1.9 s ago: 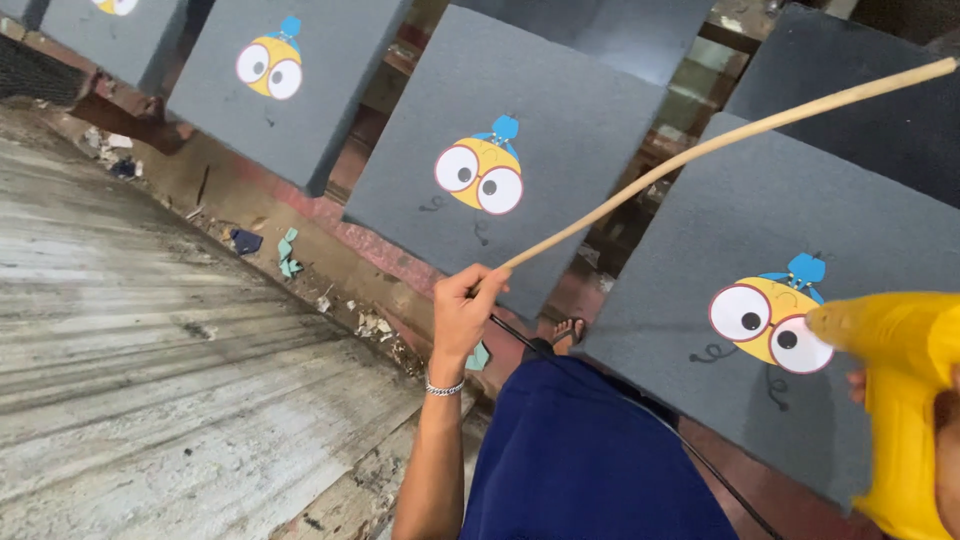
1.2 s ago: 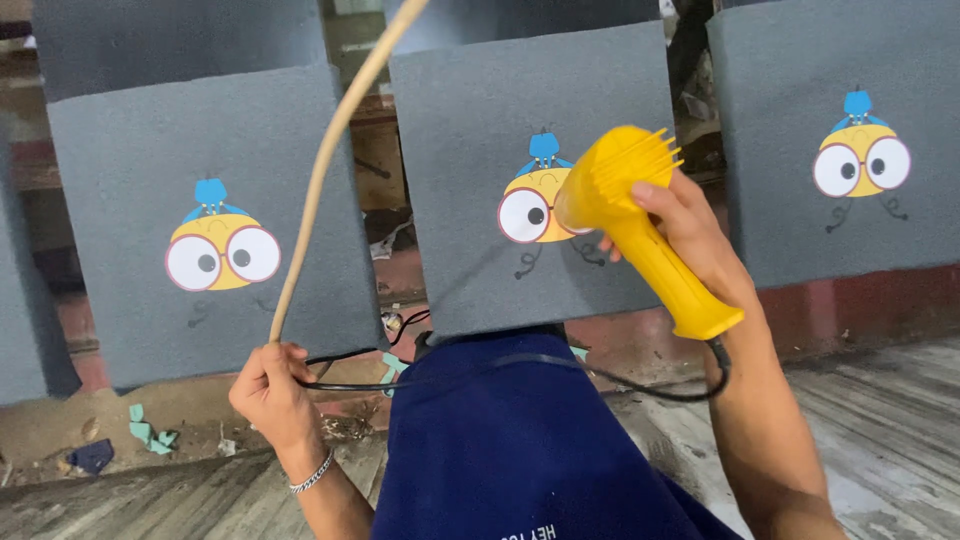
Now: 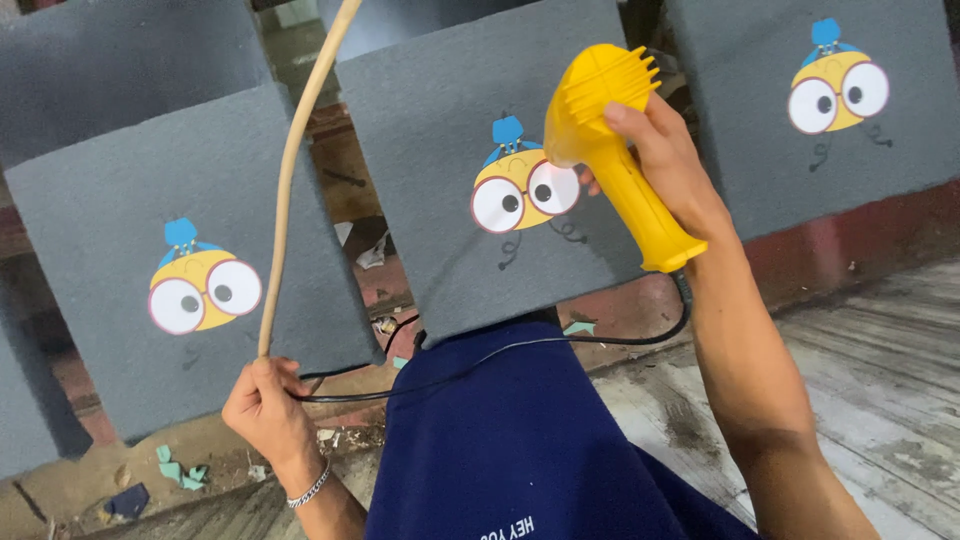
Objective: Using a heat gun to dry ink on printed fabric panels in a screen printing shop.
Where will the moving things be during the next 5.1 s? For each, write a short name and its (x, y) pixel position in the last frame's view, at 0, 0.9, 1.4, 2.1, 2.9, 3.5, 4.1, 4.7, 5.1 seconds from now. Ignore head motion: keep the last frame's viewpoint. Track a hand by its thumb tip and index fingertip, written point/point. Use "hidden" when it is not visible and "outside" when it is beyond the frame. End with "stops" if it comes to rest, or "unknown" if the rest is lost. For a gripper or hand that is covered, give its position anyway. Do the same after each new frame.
yellow heat gun: (615, 147) (655, 166) (653, 216) (634, 227) (595, 211) (530, 180) (518, 198) (562, 180) (536, 248)
long bent wooden stick: (291, 158) (294, 158) (309, 160) (311, 174) (349, 93) (313, 167) (319, 162) (324, 158) (316, 177)
left hand: (256, 356)/(300, 391) (267, 357)/(306, 391) (276, 356)/(314, 387) (276, 358)/(314, 385) (283, 363)/(318, 379) (272, 375)/(311, 389) (273, 374)/(309, 389) (273, 369)/(310, 390) (281, 362)/(314, 377)
right hand: (603, 115)/(587, 104) (651, 130)/(633, 123) (653, 182)/(629, 180) (619, 201)/(606, 190) (578, 181)/(569, 183) (516, 149)/(507, 148) (497, 173)/(489, 177) (541, 152)/(539, 151) (508, 224)/(506, 225)

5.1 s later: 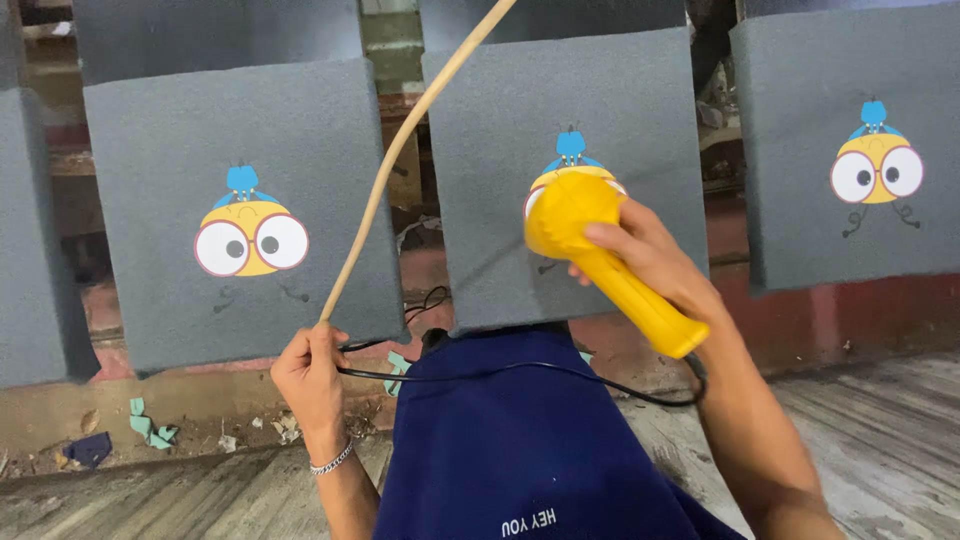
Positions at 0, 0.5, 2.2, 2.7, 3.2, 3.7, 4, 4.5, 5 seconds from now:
yellow heat gun: (600, 252) (638, 251) hidden hidden (407, 225) (254, 248) (256, 233) (267, 215) (324, 245)
long bent wooden stick: (393, 150) (390, 166) (165, 234) (122, 240) (162, 175) (68, 152) (42, 163) (67, 166) (48, 151)
left hand: (322, 319)/(348, 340) (322, 328)/(346, 349) (124, 342)/(144, 365) (91, 325)/(105, 346) (88, 353)/(104, 347) outside/(4, 396) outside/(6, 392) outside/(19, 386) outside/(22, 378)
right hand: (581, 224)/(572, 227) (626, 228)/(618, 229) unknown

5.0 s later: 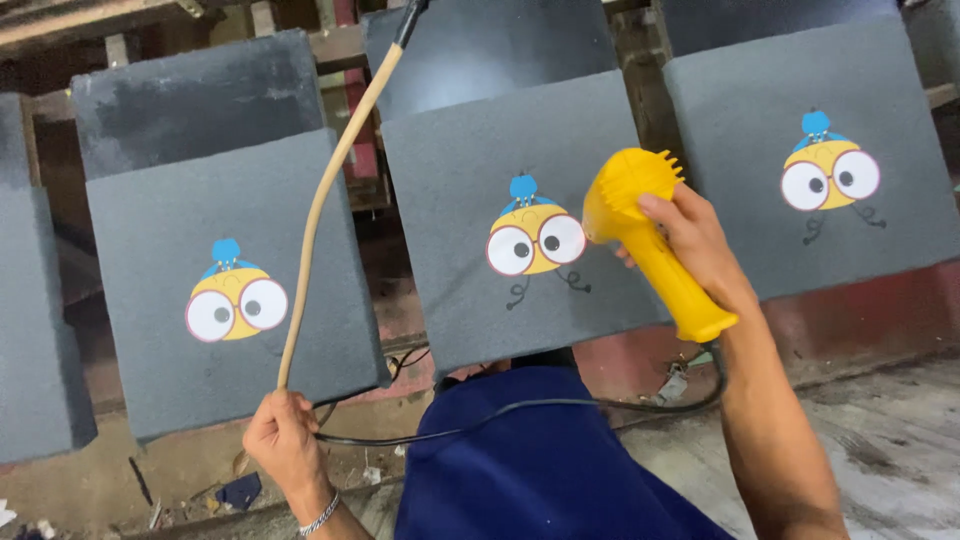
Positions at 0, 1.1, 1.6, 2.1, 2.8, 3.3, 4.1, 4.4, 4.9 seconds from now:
yellow heat gun: (648, 234) (646, 239) (654, 273) (597, 258) (565, 265) (549, 250) (560, 231) (575, 233) (556, 218)
long bent wooden stick: (326, 183) (342, 197) (330, 203) (328, 220) (353, 184) (351, 213) (371, 182) (374, 170) (350, 226)
left hand: (277, 387)/(312, 412) (294, 386)/(323, 412) (290, 387)/(323, 408) (285, 401)/(319, 423) (287, 409)/(318, 425) (290, 412)/(314, 448) (293, 426)/(325, 440) (292, 420)/(324, 440) (300, 422)/(331, 440)
right hand: (638, 201)/(629, 197) (646, 209)/(630, 200) (642, 245)/(631, 234) (589, 237)/(575, 228) (551, 238)/(542, 252) (532, 227)/(530, 221) (539, 202)/(534, 205) (548, 202)/(552, 211) (542, 192)/(530, 188)

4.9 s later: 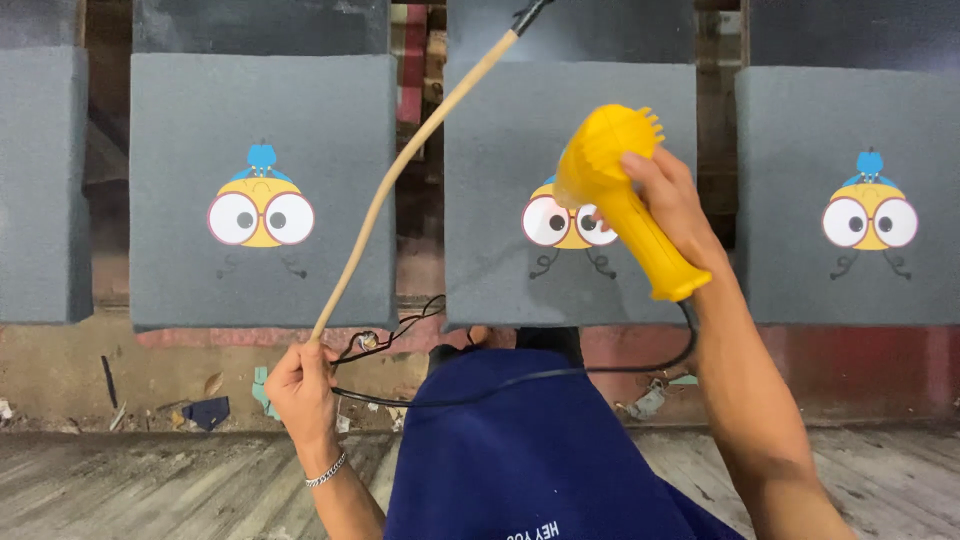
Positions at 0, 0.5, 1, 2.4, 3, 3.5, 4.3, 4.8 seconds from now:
yellow heat gun: (621, 192) (604, 181) (604, 258) (301, 221) (195, 234) (182, 204) (231, 226) (203, 197)
long bent wooden stick: (402, 159) (393, 163) (385, 178) (290, 138) (63, 152) (47, 149) (65, 134) (61, 140)
left hand: (311, 339)/(337, 366) (302, 342)/(330, 364) (303, 335)/(327, 361) (16, 343)/(44, 365) outside outside outside outside
right hand: (619, 160)/(599, 158) (603, 149)/(584, 147) (585, 239)/(583, 242) (292, 185)/(283, 205) (170, 200)/(196, 210) (151, 171)/(195, 175) (209, 189)/(239, 193) (169, 162)/(218, 159)

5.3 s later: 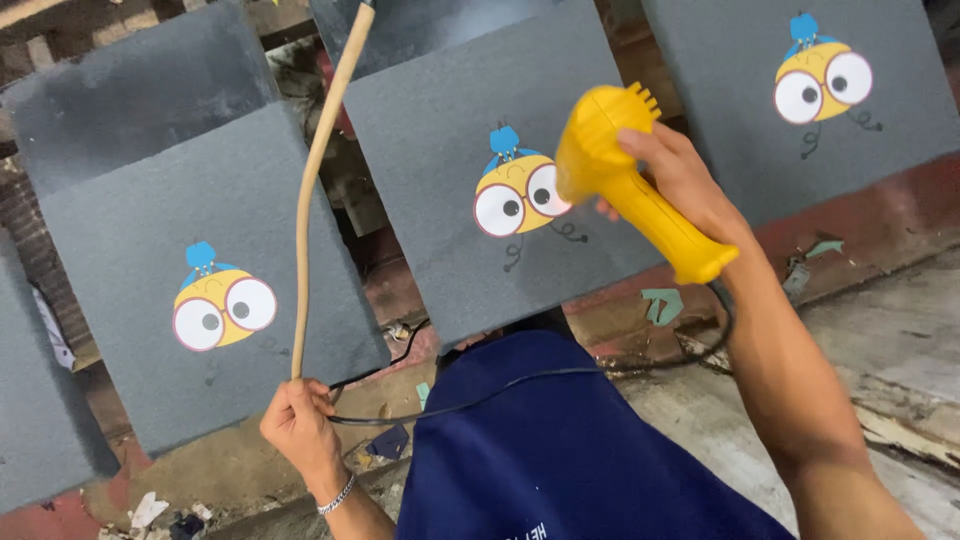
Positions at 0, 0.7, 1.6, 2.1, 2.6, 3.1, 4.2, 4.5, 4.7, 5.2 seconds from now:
yellow heat gun: (627, 175) (623, 195) (614, 226) (538, 223) (546, 234) (507, 197) (525, 182) (577, 227) (515, 219) (561, 192)
long bent wooden stick: (309, 180) (320, 188) (311, 206) (323, 226) (323, 231) (335, 234) (329, 237) (325, 237) (317, 243) (314, 243)
left hand: (293, 377)/(330, 402) (292, 375)/(323, 391) (280, 398)/(319, 411) (286, 401)/(317, 416) (285, 410)/(314, 423) (298, 411)/(323, 423) (291, 413)/(321, 425) (290, 408)/(317, 424) (282, 412)/(310, 426) (252, 434)/(280, 449)
right hand: (614, 138)/(600, 152) (618, 164)/(604, 168) (593, 199)/(586, 197) (522, 198)/(516, 202) (515, 214)/(515, 214) (483, 172)/(486, 176) (502, 148)/(507, 151) (557, 200)/(552, 202) (494, 196)/(489, 199) (553, 154)/(541, 158)

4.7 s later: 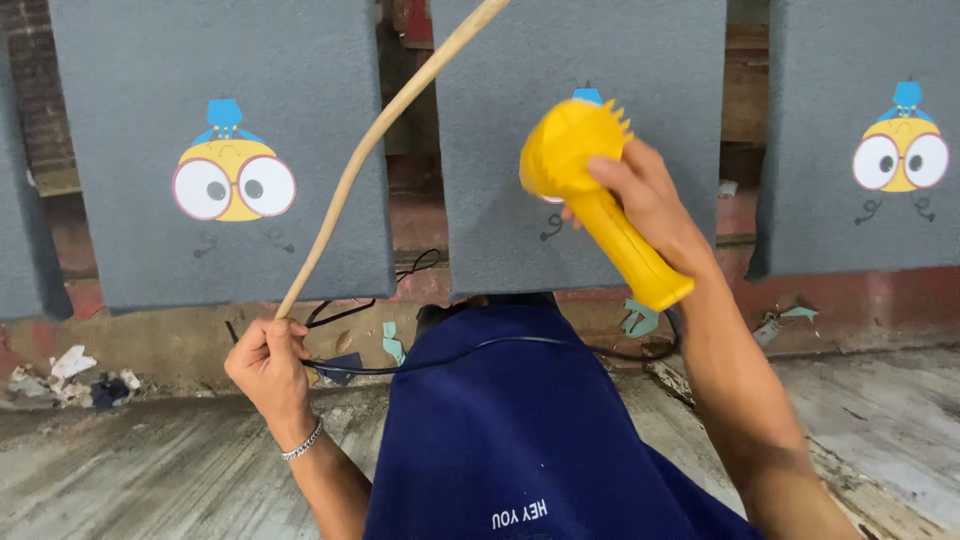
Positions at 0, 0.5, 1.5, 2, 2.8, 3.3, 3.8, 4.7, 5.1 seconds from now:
yellow heat gun: (597, 192) (650, 179) (129, 217) (125, 200) (126, 195) (182, 203) (140, 241) (117, 199) (201, 239)
long bent wooden stick: (365, 147) (358, 146) (18, 147) (49, 152) (43, 135) (19, 133) outside (8, 147) (24, 147)
left hand: (281, 312)/(304, 334) (242, 325)/(266, 348) outside outside outside outside outside outside outside
right hand: (589, 160)/(573, 161) (665, 137)/(637, 137) (80, 172)/(135, 183) (78, 164)/(135, 169) (77, 151)/(132, 150) (142, 163)/(194, 159) (102, 209)/(148, 208) (76, 169)/(126, 166) (173, 199)/(213, 205)

